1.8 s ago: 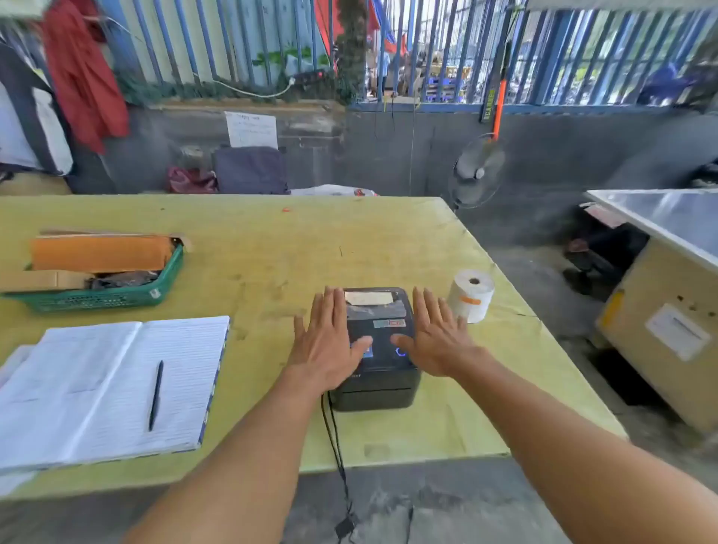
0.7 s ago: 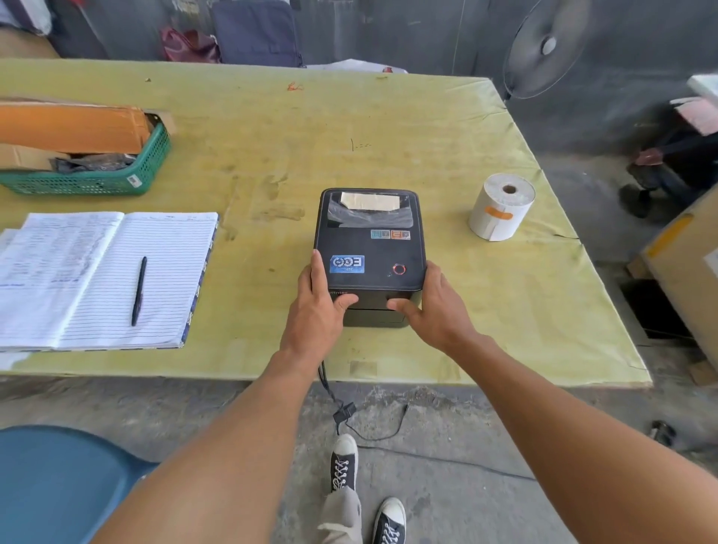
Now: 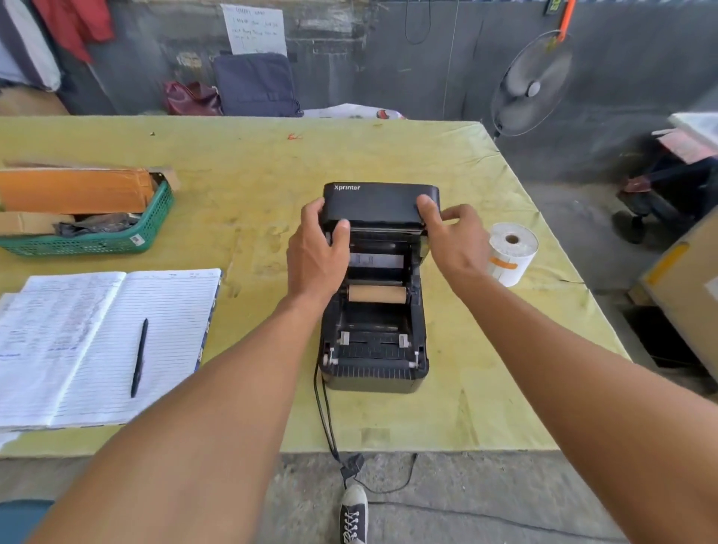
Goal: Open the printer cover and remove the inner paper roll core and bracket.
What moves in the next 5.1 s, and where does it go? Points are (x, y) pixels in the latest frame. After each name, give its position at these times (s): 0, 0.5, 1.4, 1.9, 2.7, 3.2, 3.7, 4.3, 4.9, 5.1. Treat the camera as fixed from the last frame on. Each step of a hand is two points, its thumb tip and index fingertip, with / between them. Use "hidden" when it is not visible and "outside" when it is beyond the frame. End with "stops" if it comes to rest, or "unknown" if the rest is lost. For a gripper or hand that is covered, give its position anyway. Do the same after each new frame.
black label printer cover: (379, 213) (378, 193) (378, 202) stops
brown cardboard core: (377, 294) (377, 294) (377, 294) (377, 289) (484, 311) (525, 348) (526, 332) (502, 335) (503, 332) (500, 328)
black bracket spindle: hidden hidden hidden hidden hidden (555, 348) (556, 356) (558, 366) (545, 367) (550, 374)
flat black bracket end plate: hidden hidden hidden hidden (519, 318) (570, 349) (576, 359) (583, 370) stops
flat black bracket end plate: hidden hidden hidden hidden (446, 306) (485, 350) (491, 335) (463, 337) stops
left hand: (342, 219)/(324, 202) (338, 171)/(327, 169) (333, 295)/(335, 262) (355, 290)/(351, 281) (487, 306)/(465, 300) (521, 345)/(503, 342) (529, 328)/(509, 327) (501, 332)/(484, 331) (501, 329)/(484, 328) (496, 326)/(482, 326)
right hand: (425, 194)/(440, 215) (426, 167)/(422, 200) (433, 296)/(420, 278) (404, 294)/(408, 282) (518, 315)/(506, 319) (571, 362)/(583, 365) (549, 329)/(547, 341) (552, 327)/(552, 332) (533, 333)/(540, 334) (542, 318)/(549, 328)

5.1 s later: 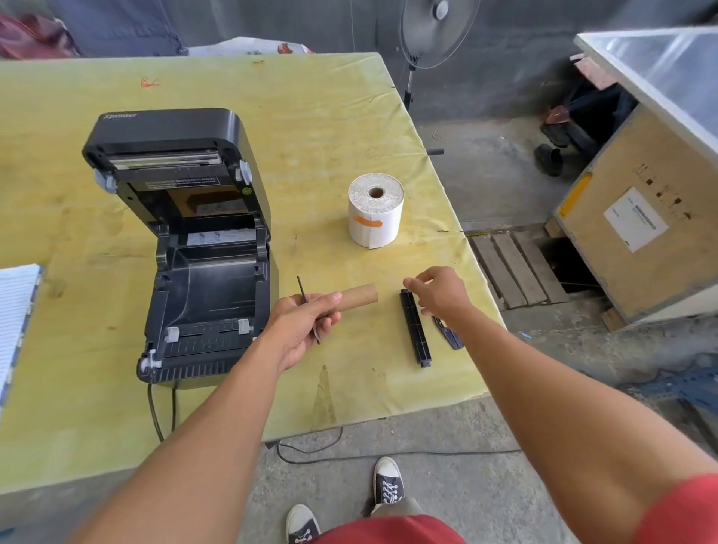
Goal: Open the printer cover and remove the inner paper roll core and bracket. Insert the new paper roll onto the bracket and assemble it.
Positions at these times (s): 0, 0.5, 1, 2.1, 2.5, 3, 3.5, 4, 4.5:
white paper roll: (375, 211) (375, 211) (375, 211) (375, 211) (375, 211) (375, 211) (372, 211) (384, 196) (388, 236)
brown cardboard core: (346, 299) (361, 294) (388, 314) (378, 331) stops
flat black bracket end plate: (309, 310) (324, 307) (314, 316) (340, 343) stops
orange tape strip: (367, 222) (367, 222) (367, 222) (367, 222) (367, 222) (367, 222) (368, 222) (392, 170) (400, 213)
left hand: (342, 297)/(333, 298) (353, 290)/(348, 297) (321, 309)/(326, 308) (334, 337)/(321, 321) (305, 315)/(304, 302) (322, 266)/(322, 258) (368, 264)/(361, 260) (368, 193)/(369, 205) (366, 205)/(370, 237)
right hand: (405, 278)/(417, 286) (379, 274)/(381, 281) (371, 293)/(384, 297) (364, 315)/(381, 302) (380, 305)/(396, 290) (407, 228)/(396, 206) (398, 224)/(370, 198) (396, 207)/(389, 200) (430, 243)/(411, 234)

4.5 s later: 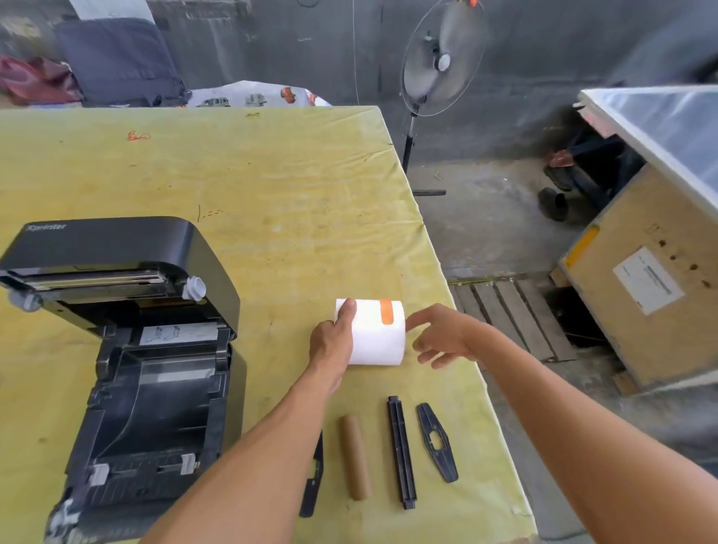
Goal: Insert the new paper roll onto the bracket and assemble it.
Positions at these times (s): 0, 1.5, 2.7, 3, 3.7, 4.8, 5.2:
white paper roll: (372, 332) (356, 288) (332, 296) (328, 303) (331, 329) (311, 348) (306, 341)
black bracket spindle: (402, 451) (402, 451) (402, 451) (402, 451) (402, 451) (402, 450) (398, 403)
orange tape strip: (386, 311) (370, 262) (404, 323) (402, 341) hidden (404, 348) (404, 348)
left hand: (348, 298)/(353, 329) (327, 251)/(330, 289) (300, 267)/(309, 299) (297, 277)/(307, 306) (297, 289)/(312, 316) (280, 325)/(288, 340) (269, 321)/(273, 329)
right hand: (421, 344)/(399, 328) (377, 248)/(381, 243) (410, 337)/(401, 325) (407, 355)/(397, 339) (344, 317)/(344, 330) (390, 410)/(405, 406) (400, 375)/(406, 361)

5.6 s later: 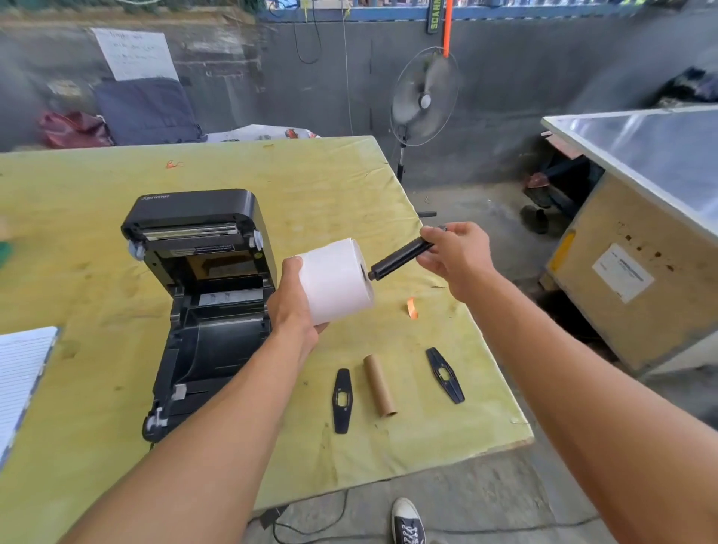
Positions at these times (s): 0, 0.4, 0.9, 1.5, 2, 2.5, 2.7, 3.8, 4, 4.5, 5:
white paper roll: (333, 280) (327, 279) (330, 286) (366, 289) (373, 297) (358, 298) (355, 300) (349, 288) (352, 286) (371, 283) (389, 275)
black bracket spindle: (406, 255) (401, 255) (402, 268) (411, 284) (410, 291) (391, 289) (387, 291) (388, 282) (388, 280) (367, 278) (348, 275)
flat black bracket end plate: (444, 375) (444, 375) (444, 375) (444, 375) (444, 375) (443, 375) (443, 379) (381, 283) (385, 283) (409, 271) hidden
left hand: (306, 259)/(309, 274) (298, 257)/(304, 271) (299, 265)/(307, 279) (338, 263)/(341, 283) (349, 274)/(350, 289) (333, 277)/(334, 288) (330, 279)/(331, 290) (325, 262)/(327, 278) (327, 260)/(329, 279) (348, 256)/(352, 278) (333, 248)/(349, 271)
right hand: (421, 232)/(432, 234) (428, 233)/(453, 232) (433, 247)/(455, 251) (424, 270)/(420, 283) (413, 284)/(408, 293) (434, 360)/(442, 354) (430, 363)/(443, 362) (385, 294)/(385, 282) (386, 285)/(385, 283) (385, 265)/(407, 278) (403, 254)/(409, 273)

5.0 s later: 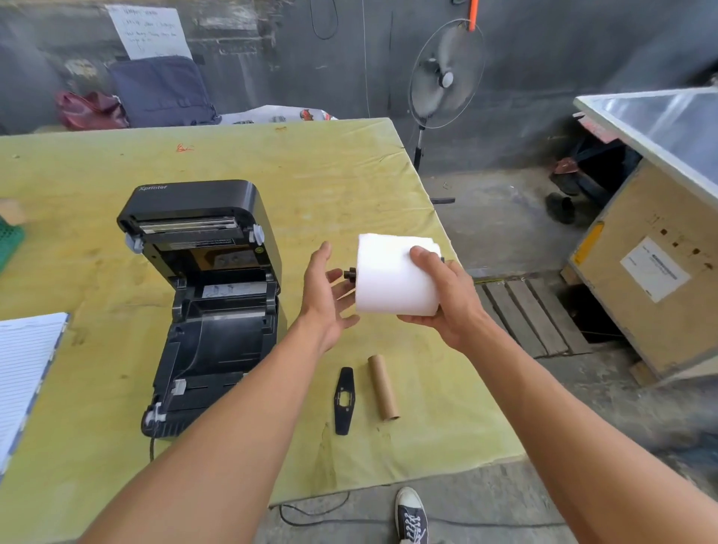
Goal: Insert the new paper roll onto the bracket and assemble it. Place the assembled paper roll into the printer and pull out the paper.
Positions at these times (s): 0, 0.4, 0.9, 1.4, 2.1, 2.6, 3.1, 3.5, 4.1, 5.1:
white paper roll: (396, 275) (406, 275) (408, 279) (394, 286) (332, 319) (229, 323) (173, 327) (170, 312) (209, 308) (219, 318)
black bracket spindle: (351, 275) (362, 273) (362, 278) (349, 291) hidden hidden hidden hidden hidden hidden
flat black bracket end plate: (344, 399) (344, 399) (339, 404) (339, 283) (271, 307) hidden hidden hidden (168, 302) (182, 295)
left hand: (336, 246)/(353, 270) (362, 393)/(342, 364) (349, 387)/(332, 379) (342, 273)/(349, 300) (285, 299)/(306, 300) (170, 315)/(191, 313) (114, 318)/(129, 330) (127, 299)/(146, 304) (172, 297)/(195, 302) (186, 307)/(200, 310)
right hand: (411, 254)/(417, 273) (423, 254)/(419, 266) (423, 259)/(422, 271) (407, 263)/(409, 276) (342, 291)/(359, 298) (286, 315)/(286, 311) (237, 316)/(237, 312) (186, 312)/(220, 300) (214, 303)/(255, 297) (222, 319)/(261, 319)

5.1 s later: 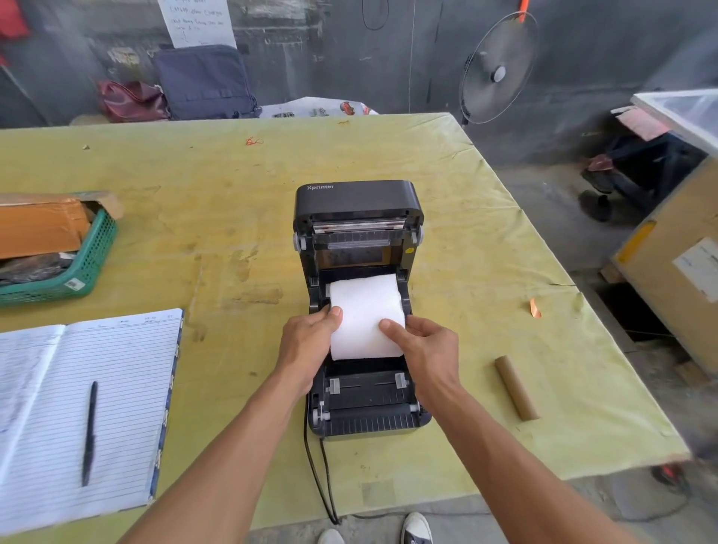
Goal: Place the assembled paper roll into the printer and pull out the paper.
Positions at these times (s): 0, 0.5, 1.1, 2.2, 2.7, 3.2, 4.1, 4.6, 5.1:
white paper roll: (366, 317) (365, 322) (364, 322) (368, 324) (368, 326) (368, 326) stops
flat black bracket end plate: (329, 294) hidden hidden hidden hidden (331, 328) stops
left hand: (339, 306)/(335, 309) (343, 311)/(337, 314) (351, 330)/(344, 270) (346, 364)/(350, 330) (340, 366)/(333, 361) (316, 382)/(333, 371) (358, 411)/(359, 386) (356, 408)/(361, 376) (352, 414)/(356, 377)
right hand: (381, 319)/(403, 319) (380, 322)/(399, 323) (380, 337)/(376, 268) (400, 360)/(383, 332) (404, 364)/(397, 359) (404, 387)/(397, 383) (393, 387)/(384, 381) (404, 405)/(391, 400) (410, 420)/(389, 405)

